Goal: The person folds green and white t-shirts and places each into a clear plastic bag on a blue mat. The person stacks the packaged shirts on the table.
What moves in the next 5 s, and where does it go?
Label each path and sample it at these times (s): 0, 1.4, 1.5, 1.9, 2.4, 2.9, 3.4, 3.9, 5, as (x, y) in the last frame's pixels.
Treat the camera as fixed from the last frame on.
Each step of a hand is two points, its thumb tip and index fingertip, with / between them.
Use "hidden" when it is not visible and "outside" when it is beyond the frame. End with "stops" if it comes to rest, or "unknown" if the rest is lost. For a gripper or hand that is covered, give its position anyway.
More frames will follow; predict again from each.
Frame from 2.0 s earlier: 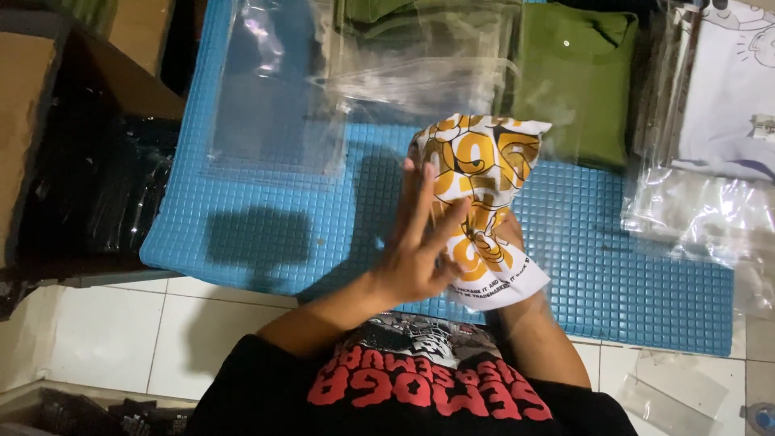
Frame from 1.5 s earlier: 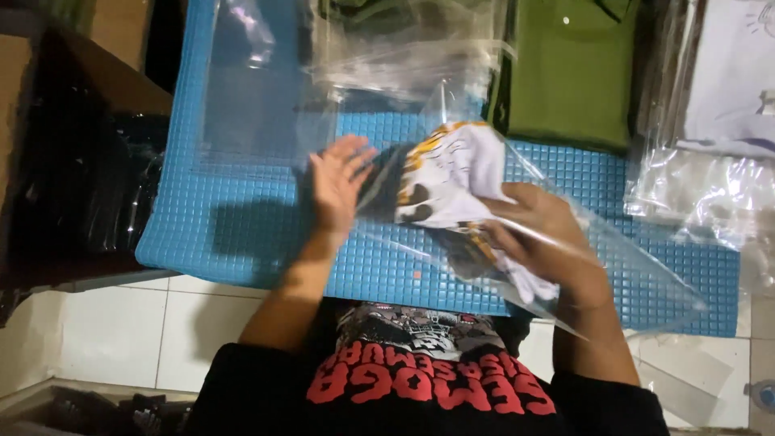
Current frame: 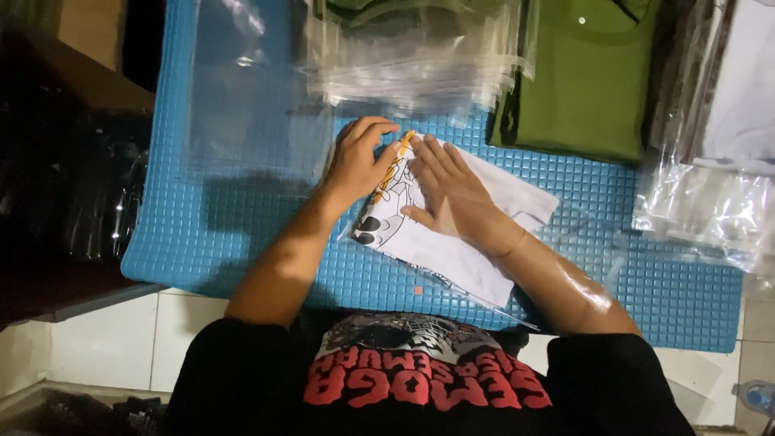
white t-shirt with yellow print: (451, 218) (447, 217) (448, 216) (454, 219) (461, 217) (448, 213) (447, 205) (455, 207) (441, 202)
clear plastic bag: (478, 230) (471, 234) (472, 234) (472, 233) (484, 236) (467, 230) (464, 223) (471, 227) (460, 218)
left hand: (398, 142)/(397, 128) (392, 154)/(398, 140) (397, 157)/(400, 138) (403, 165)/(400, 143) (418, 229)/(412, 187) (434, 257)/(428, 234) (326, 203)/(320, 176) (406, 221)/(402, 179) (375, 147)/(381, 133)
right hand: (397, 210)/(410, 161) (393, 272)/(367, 243) (389, 270)/(364, 234) (480, 276)/(476, 246) (657, 252)/(664, 244) (520, 216)/(530, 197) (444, 335)/(452, 300) (531, 300)/(522, 286) (469, 276)/(471, 224)

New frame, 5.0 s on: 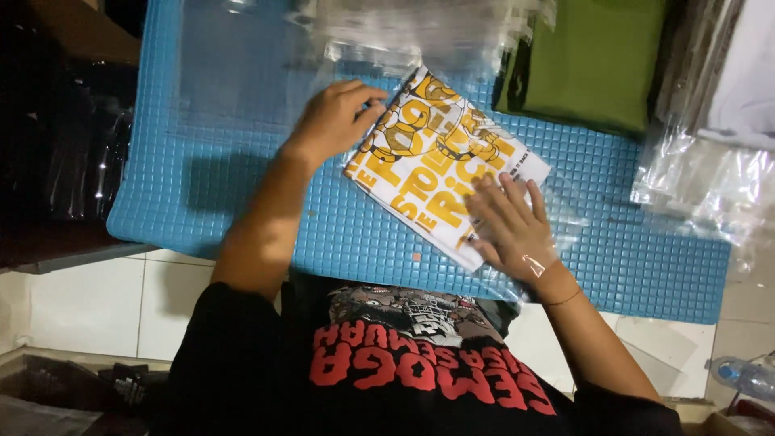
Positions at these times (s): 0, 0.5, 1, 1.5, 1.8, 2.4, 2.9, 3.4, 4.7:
white t-shirt with yellow print: (444, 167) (444, 167) (443, 166) (438, 162) (440, 162) (432, 157) (440, 175) stops
clear plastic bag: (463, 184) (464, 184) (460, 182) (455, 179) (458, 179) (451, 177) (456, 191) (452, 192) (443, 198)
left hand: (379, 107)/(385, 93) (378, 112)/(384, 97) (373, 108)/(382, 94) (367, 103)/(378, 92) (363, 100)/(376, 93) (369, 114)/(374, 87) (384, 157)/(380, 120) (446, 215)/(457, 175) (399, 221)/(410, 209)
right hand: (469, 242)/(475, 189) (402, 206)/(391, 139) (388, 173)/(402, 119) (381, 179)/(379, 132) (392, 181)/(411, 163) (396, 197)/(391, 147) (530, 225)/(521, 201) (522, 170)/(541, 140) (541, 212)/(554, 193)

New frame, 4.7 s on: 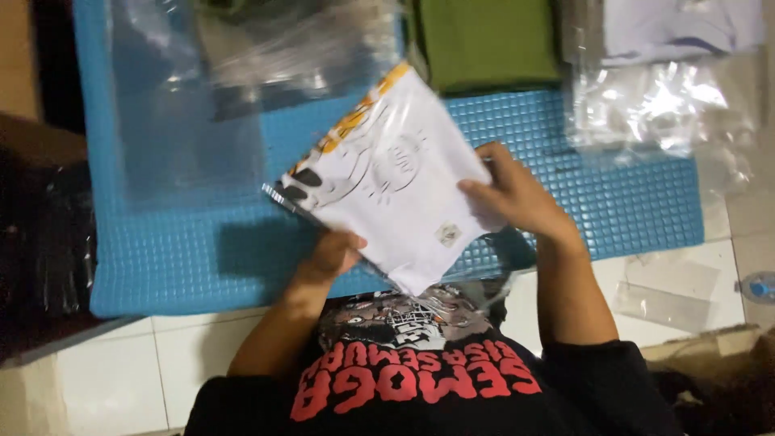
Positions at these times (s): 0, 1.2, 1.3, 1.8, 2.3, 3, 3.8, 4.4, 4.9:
white t-shirt with yellow print: (390, 182) outside stops
clear plastic bag: (406, 200) (648, 55) stops
green t-shirt: (487, 39) (487, 39) (487, 39) (467, 47) (473, 60) (420, 184) (379, 179) (371, 179) (383, 175)
clear plastic bag: (184, 103) (184, 103) (184, 103) (184, 103) (184, 103) (184, 103) (184, 103) (184, 103) (176, 134)
left hand: (362, 234)/(372, 219) (463, 100)/(481, 35) (462, 101)/(474, 38) (442, 135)/(457, 89) (446, 150)/(429, 118) (357, 188)/(357, 174) (322, 198)/(314, 177) (262, 173)/(237, 147) (204, 176)/(196, 185)
right hand: (467, 188)/(476, 165) (562, 44)/outside (513, 83)/(517, 28) (482, 129)/(476, 87) (505, 113)/(480, 77) (406, 264)/(400, 222) (415, 188)/(441, 168) (408, 164)/(433, 149) (412, 155)/(433, 141)

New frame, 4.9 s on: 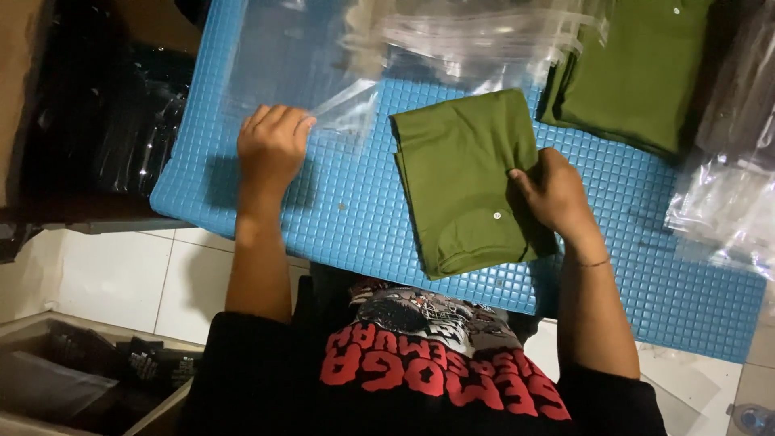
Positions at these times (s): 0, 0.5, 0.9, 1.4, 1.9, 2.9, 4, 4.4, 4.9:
green t-shirt: (472, 182) (529, 165) (511, 158) (518, 144) (511, 162) (423, 164) (480, 183) (487, 176) (510, 176)
clear plastic bag: (305, 67) (325, 79) (330, 90) (342, 98) (355, 105) (382, 121) (452, 141) (465, 141) (490, 158)
left hand: (317, 118)/(304, 123) (333, 152)/(341, 128) (347, 153)/(334, 145) (358, 162)/(358, 147) (377, 177)/(363, 148) (428, 182)/(439, 162) (447, 191)/(446, 137) (491, 223)/(500, 166) (508, 259)/(496, 179)
right hand: (513, 174)/(537, 169) (574, 162)/(554, 114) (469, 229)/(493, 176) (525, 201)/(523, 166) (523, 216)/(519, 184) (430, 213)/(427, 187) (483, 174)/(455, 175) (498, 193)/(464, 188) (512, 209)/(480, 179)

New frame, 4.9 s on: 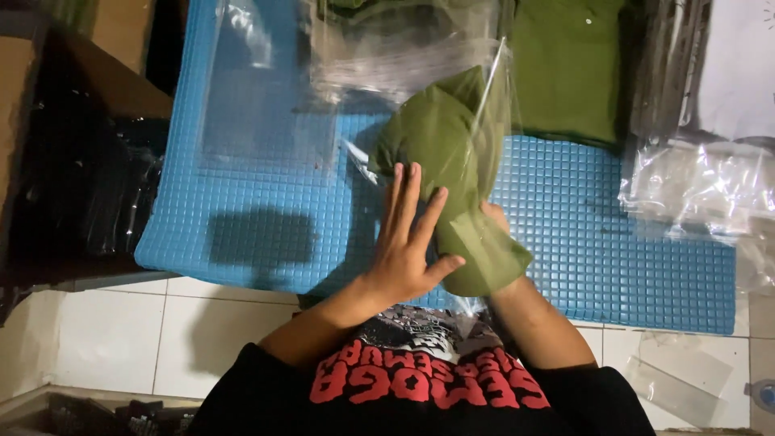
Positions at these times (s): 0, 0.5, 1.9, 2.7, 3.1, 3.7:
green t-shirt: (451, 179) (464, 180) (431, 196) (431, 203) (439, 198) (441, 197)
clear plastic bag: (446, 170) (469, 189) (458, 208) stops
left hand: (466, 257)/(441, 184) (417, 229)/(407, 163) (341, 167)/(338, 150) (401, 179)/(408, 142) (398, 207)/(398, 153) (395, 205)/(393, 153)
right hand: (473, 213)/(441, 190) (460, 228)/(458, 206) (463, 213)/(452, 193) (418, 248)/(427, 172) (419, 247)/(418, 189) (442, 235)/(469, 176)

